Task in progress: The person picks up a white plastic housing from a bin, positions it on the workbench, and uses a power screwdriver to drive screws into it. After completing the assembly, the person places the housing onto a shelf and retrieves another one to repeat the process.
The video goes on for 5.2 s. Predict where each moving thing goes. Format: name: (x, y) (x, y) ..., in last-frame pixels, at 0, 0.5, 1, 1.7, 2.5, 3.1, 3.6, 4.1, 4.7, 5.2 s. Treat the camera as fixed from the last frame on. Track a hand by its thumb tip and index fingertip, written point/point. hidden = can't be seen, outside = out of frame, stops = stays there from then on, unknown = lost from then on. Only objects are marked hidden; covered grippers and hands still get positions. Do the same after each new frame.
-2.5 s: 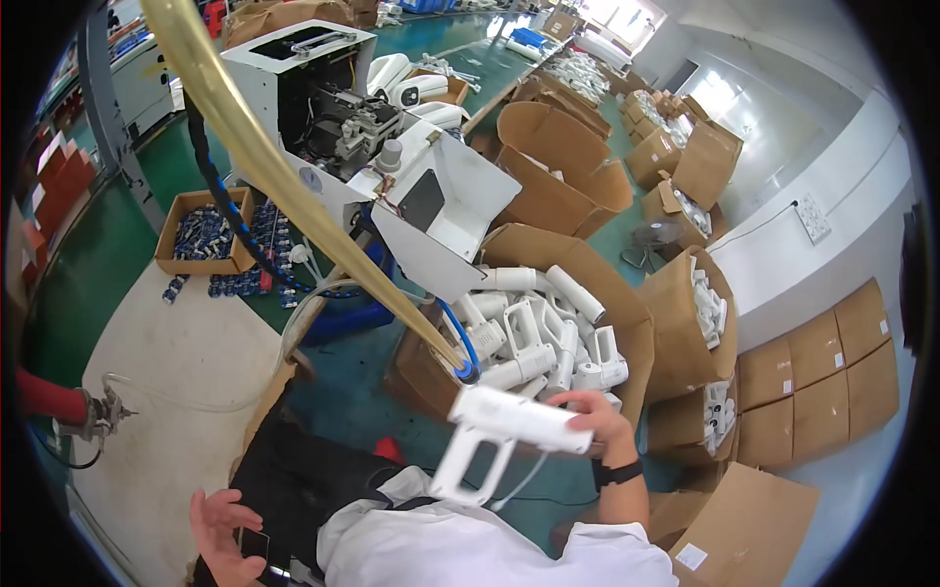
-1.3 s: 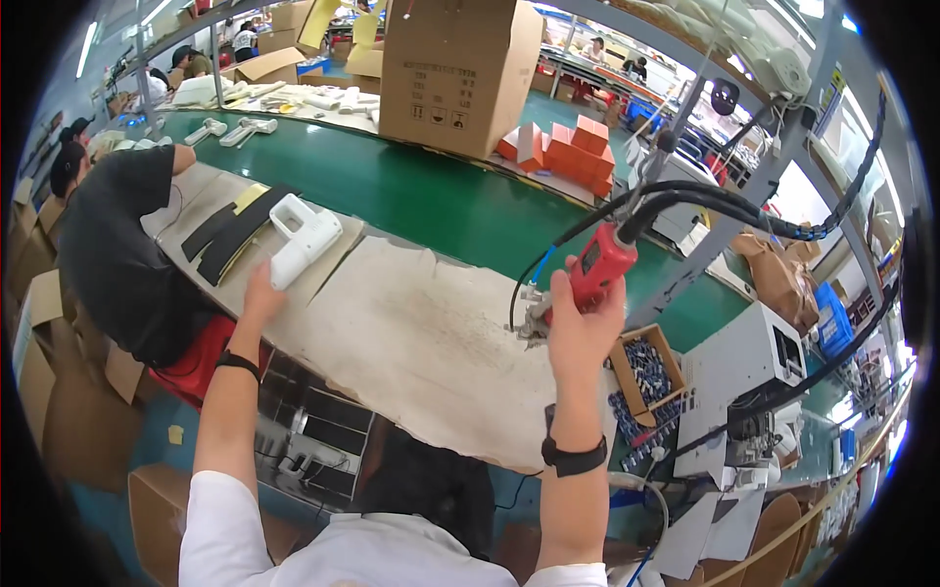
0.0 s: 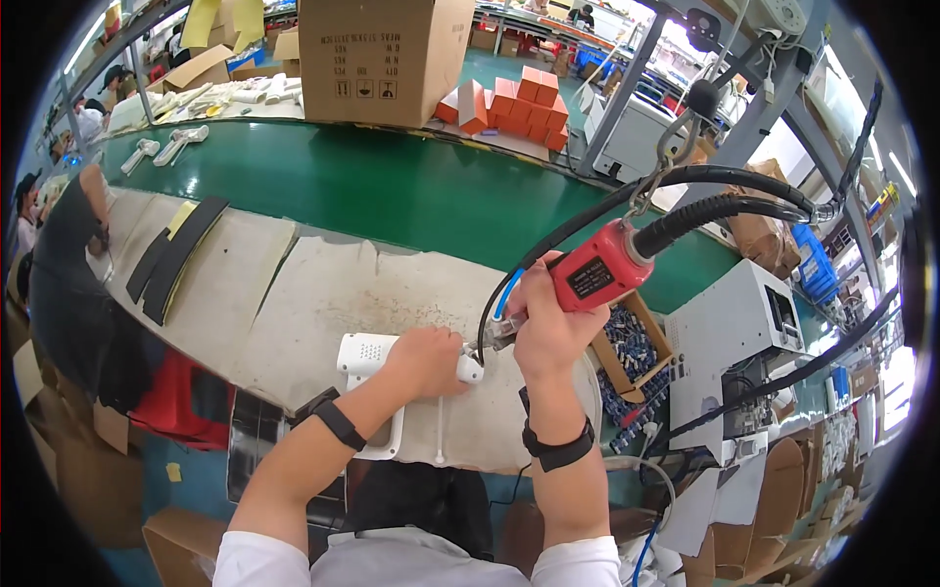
red power screwdriver: (590, 274) (575, 278) (556, 300) (590, 265) (616, 272) (617, 281) (534, 235) (569, 251) (499, 285) (597, 282)
white plastic housing: (389, 367) (389, 367) (388, 367) (447, 376) (465, 362) (466, 363) stops
left hand: (465, 385)/(453, 350) (469, 386)/(456, 349) (459, 395)/(446, 344) (446, 406)/(426, 354) (470, 388)/(449, 341) (447, 394)/(415, 332) (459, 402)/(429, 344) (461, 402)/(427, 341) (460, 409)/(435, 337) (461, 406)/(426, 333)
right hand: (537, 264)/(537, 262) (528, 269)/(527, 272) (513, 297)/(514, 300) (522, 259)/(521, 257) (545, 270)/(542, 270) (533, 276)/(536, 279) (465, 236)/(466, 245) (485, 251)/(487, 251) (435, 293)/(439, 298) (509, 289)/(505, 287)

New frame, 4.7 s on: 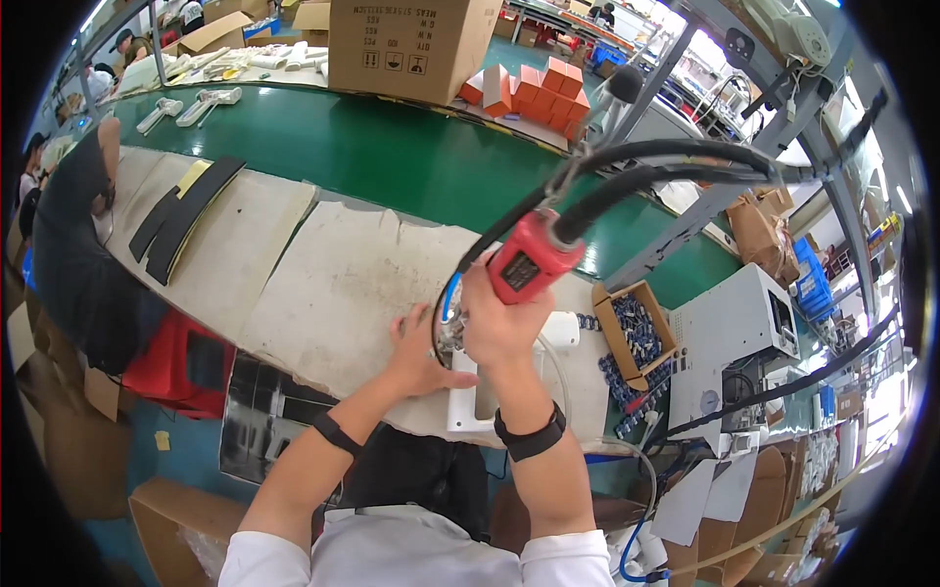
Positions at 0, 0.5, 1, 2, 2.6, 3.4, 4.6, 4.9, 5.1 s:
red power screwdriver: (526, 261) (625, 267) (580, 281) (634, 302) (526, 295) (625, 271) stops
white plastic housing: (485, 345) (485, 345) (492, 350) (487, 292) (496, 281) (421, 442) hidden hidden hidden
left hand: (471, 384)/(450, 311) (473, 381)/(442, 306) (487, 392)/(454, 315) (472, 336)/(444, 275) (459, 323)/(448, 275) (352, 465)/(347, 367) (408, 384)/(412, 351) (405, 393)/(413, 360) (408, 399)/(417, 366)
right hand: (477, 259)/(480, 263) (555, 256)/(552, 254) (528, 275)/(528, 275) (566, 286)/(572, 290) (479, 295)/(485, 293) (478, 488)/(494, 443) outside outside/(577, 564) (554, 494)/(606, 441)

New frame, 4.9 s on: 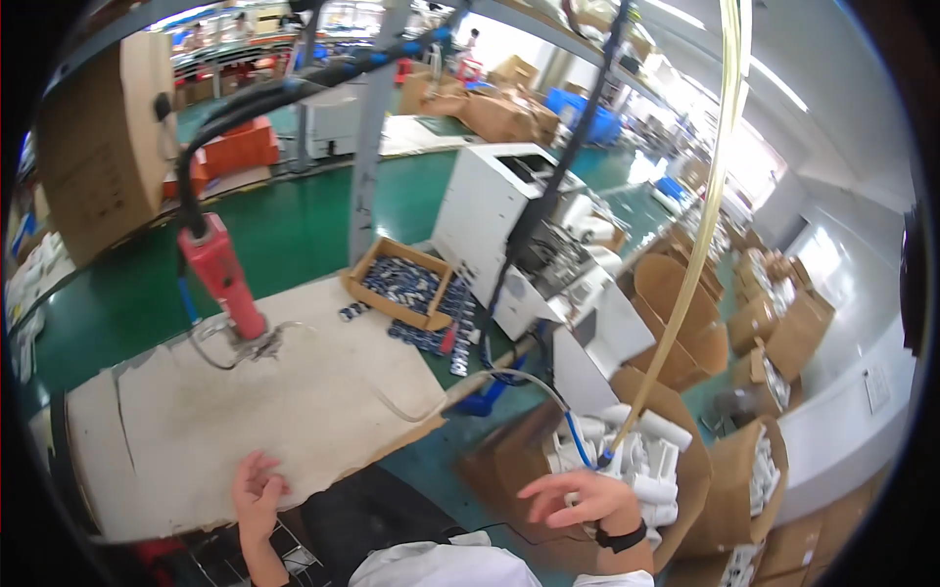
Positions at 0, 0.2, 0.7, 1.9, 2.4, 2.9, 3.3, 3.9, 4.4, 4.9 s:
red power screwdriver: (223, 279) (223, 279) (275, 317) (417, 313) (458, 290) (412, 252) hidden hidden hidden (411, 318)
left hand: (273, 478)/(256, 449) (279, 480)/(262, 451) (280, 477)/(265, 450) (75, 435)/(58, 406) unknown
right hand: (548, 518)/(525, 497) (385, 484)/(378, 415) (260, 353)/(263, 303) (368, 328)/(375, 325) (420, 299)/(434, 280) (382, 277)/(395, 263) (353, 295)/(364, 281) (302, 304)/(315, 291) (320, 310)/(332, 296) (381, 341)/(391, 327)

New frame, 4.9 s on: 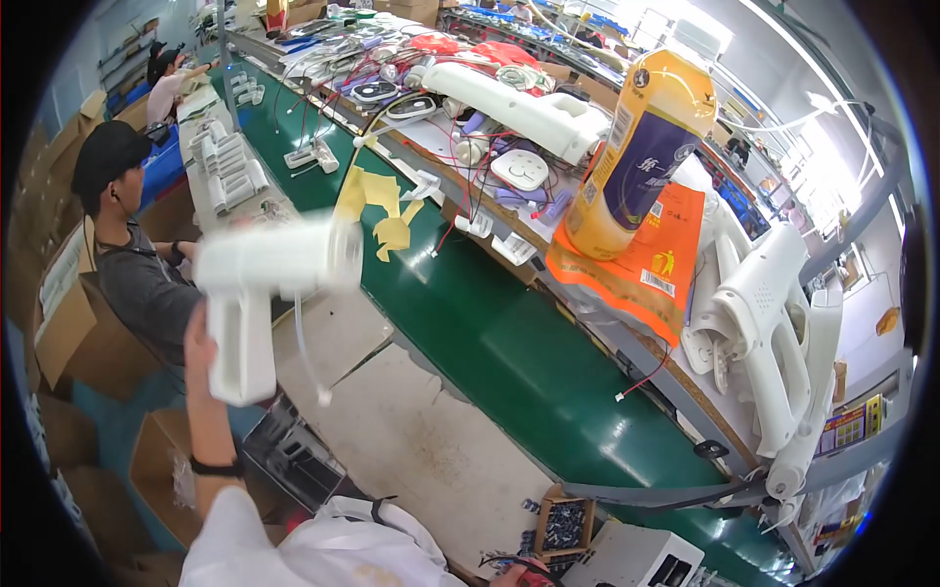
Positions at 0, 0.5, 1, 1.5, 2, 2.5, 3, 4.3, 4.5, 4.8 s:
red power screwdriver: (532, 577) (518, 582) (543, 586) outside outside (533, 584) (549, 579) (559, 577) (549, 576) (546, 572)
white plastic housing: (264, 279) (341, 339) (351, 357) stops
white plastic housing: (815, 374) (815, 374) (815, 374) (812, 377) (822, 366) (850, 333) (582, 415) (346, 322) stops
left hand: (228, 315)/(240, 290) (318, 361)/(306, 353) (701, 516)/(711, 473) (808, 477)/(771, 488) (829, 452)/(796, 473) (881, 394)/(839, 408) (360, 470)/(445, 395) (314, 345)/(317, 362) (310, 323)/(303, 321) (557, 405)/(585, 342)
right hand: (518, 554)/(530, 554) (511, 565)/(522, 565) (536, 570)/(551, 575) (532, 570)/(552, 577) (519, 568)/(541, 575) (525, 563)/(537, 569) (543, 561)/(558, 566) (554, 561)/(569, 565) (547, 562)/(562, 569) (539, 554)/(558, 562)

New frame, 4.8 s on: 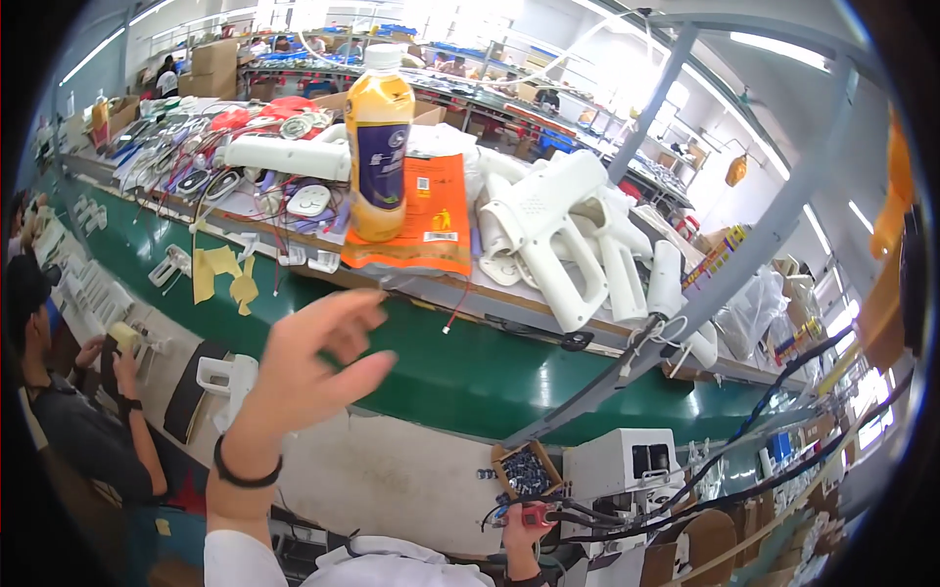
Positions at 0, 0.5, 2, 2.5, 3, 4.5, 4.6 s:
red power screwdriver: (530, 517) (532, 519) (519, 530) (521, 534) (523, 527) (548, 517) (544, 518)
white plastic housing: (545, 213) (552, 203) (674, 261) (674, 261) (674, 261) hidden hidden
white plastic housing: hidden hidden (594, 191) (587, 175) (606, 122) (363, 484) (364, 485)
left hand: (379, 353)/(376, 299) (537, 227)/(492, 200) (581, 187)/(578, 158) (565, 179)/(573, 170) (577, 140)/(595, 109) (352, 527)/(338, 515) (361, 532)/(348, 516)
right hand: (512, 506)/(534, 503) (512, 506)/(534, 504) (501, 518)/(518, 517) (503, 521)/(528, 520) (500, 517)/(518, 516) (525, 504)/(528, 502) (522, 507)/(525, 505)

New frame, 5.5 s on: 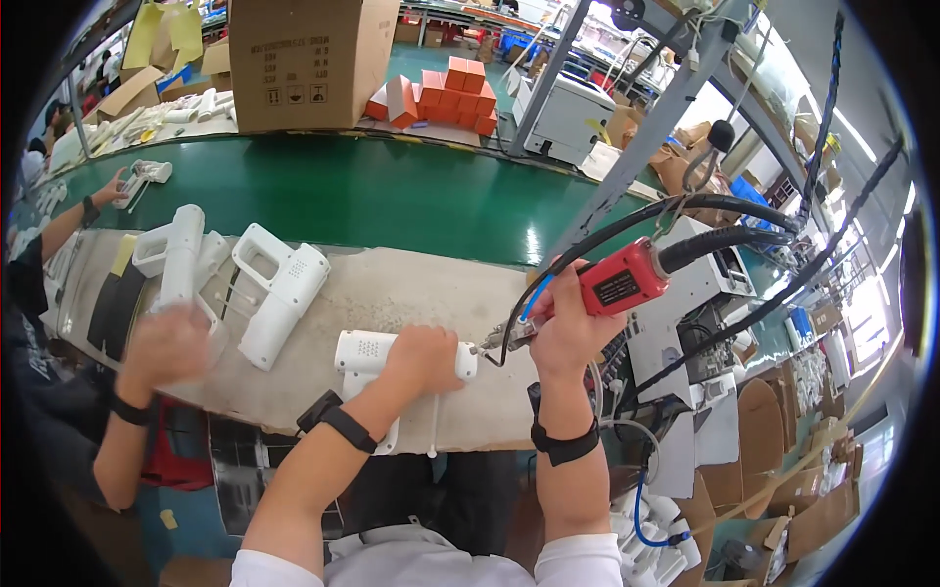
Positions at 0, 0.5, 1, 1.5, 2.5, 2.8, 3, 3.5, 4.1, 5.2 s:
red power screwdriver: (613, 283) (572, 263) (628, 282) (552, 286) (494, 237) (596, 245) (527, 266) (545, 220) (459, 224) (553, 242)
white plastic housing: (386, 365) (382, 367) (383, 362) (383, 366) (431, 368) (441, 350) (440, 354) (447, 358) (449, 361) (449, 341)
left hand: (458, 381)/(442, 349) (462, 382)/(439, 350) (458, 366)/(440, 337) (446, 379)/(428, 333) (447, 393)/(425, 335) (450, 377)/(422, 330) (451, 373)/(426, 328) (432, 381)/(404, 330) (437, 377)/(406, 328) (444, 380)/(396, 319)
right hand: (568, 261)/(569, 262) (527, 250)/(528, 255) (563, 264)/(559, 269) (509, 281)/(510, 283) (458, 235)/(460, 247) (525, 240)/(522, 237) (483, 265)/(483, 268) (479, 216)/(476, 222) (419, 228)/(424, 237) (480, 243)/(475, 246)

